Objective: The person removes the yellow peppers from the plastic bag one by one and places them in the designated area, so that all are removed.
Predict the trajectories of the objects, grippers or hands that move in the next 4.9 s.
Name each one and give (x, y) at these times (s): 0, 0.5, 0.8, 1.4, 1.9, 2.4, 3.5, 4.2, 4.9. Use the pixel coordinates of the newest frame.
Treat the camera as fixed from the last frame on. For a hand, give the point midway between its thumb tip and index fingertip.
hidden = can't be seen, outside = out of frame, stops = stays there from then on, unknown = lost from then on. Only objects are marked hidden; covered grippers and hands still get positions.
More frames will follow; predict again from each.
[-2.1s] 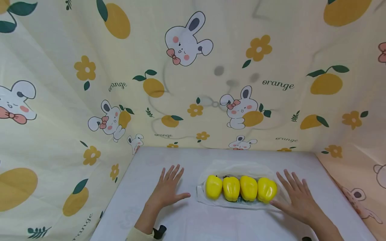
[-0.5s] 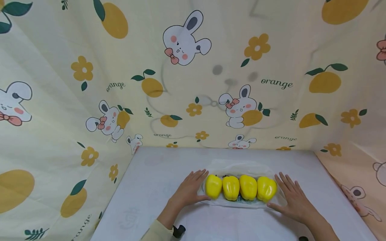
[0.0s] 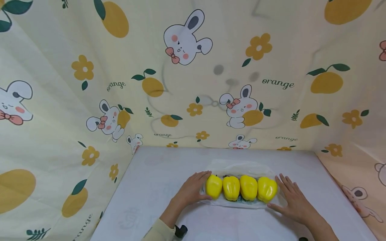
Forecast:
yellow bell pepper: (214, 187) (214, 187) (214, 188) (212, 187) (208, 183) (200, 176) (193, 169) stops
left hand: (215, 185) (215, 186) (215, 186) (213, 185) (209, 183) (201, 176) (195, 168) stops

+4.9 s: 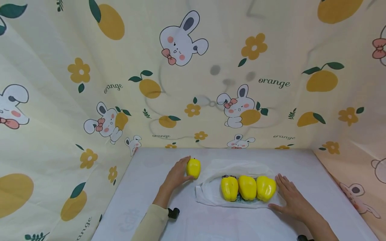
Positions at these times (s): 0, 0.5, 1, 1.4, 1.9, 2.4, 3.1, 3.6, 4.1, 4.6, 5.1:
yellow bell pepper: (229, 189) (229, 189) (229, 189) (229, 189) (229, 189) (229, 189) (230, 189) (229, 189) (225, 185) (220, 182) (212, 178)
left hand: (196, 167) (201, 167) (213, 172) (218, 175) (225, 181) (230, 186) (231, 187) (231, 188) (226, 184) (221, 181) (213, 178)

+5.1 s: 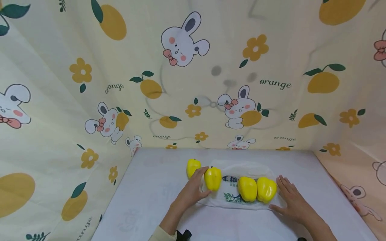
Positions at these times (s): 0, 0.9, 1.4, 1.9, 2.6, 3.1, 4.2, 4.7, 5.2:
yellow bell pepper: (213, 179) (194, 168) (186, 164) (180, 164) (178, 166) stops
left hand: (214, 179) (195, 168) (187, 166) (181, 165) (179, 166) (180, 167) (180, 168) (187, 166) (202, 171)

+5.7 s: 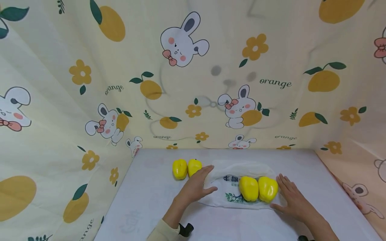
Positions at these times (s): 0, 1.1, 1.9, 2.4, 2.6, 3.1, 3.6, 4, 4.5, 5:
yellow bell pepper: (249, 189) (249, 189) (249, 189) (249, 189) (249, 189) (249, 188) (246, 188) (244, 187) (238, 185) (227, 180)
left hand: (219, 176) (240, 186) (249, 187) (251, 187) (251, 187) (250, 187) (247, 186) (245, 186) (239, 184) (228, 179)

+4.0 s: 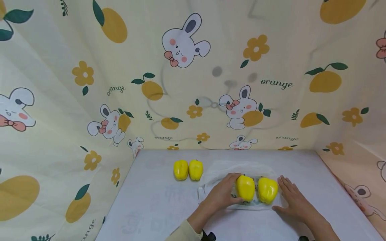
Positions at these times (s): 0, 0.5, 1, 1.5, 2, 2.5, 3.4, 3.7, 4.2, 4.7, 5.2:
yellow bell pepper: (245, 188) (239, 186) (228, 181) (215, 174) (202, 168) (189, 164) (168, 162) (165, 163) (164, 167) (165, 169) (166, 169)
left hand: (246, 186) (240, 185) (229, 179) (215, 174) (202, 169) (190, 165) (170, 163) (166, 163) (164, 167) (166, 168) (167, 169)

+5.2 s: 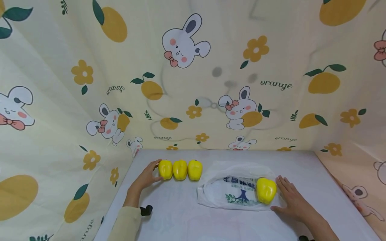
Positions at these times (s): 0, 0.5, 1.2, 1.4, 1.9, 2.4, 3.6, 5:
left hand: (166, 169) (166, 168) (167, 167) (170, 166) (187, 168) (204, 172) (240, 182) (266, 188)

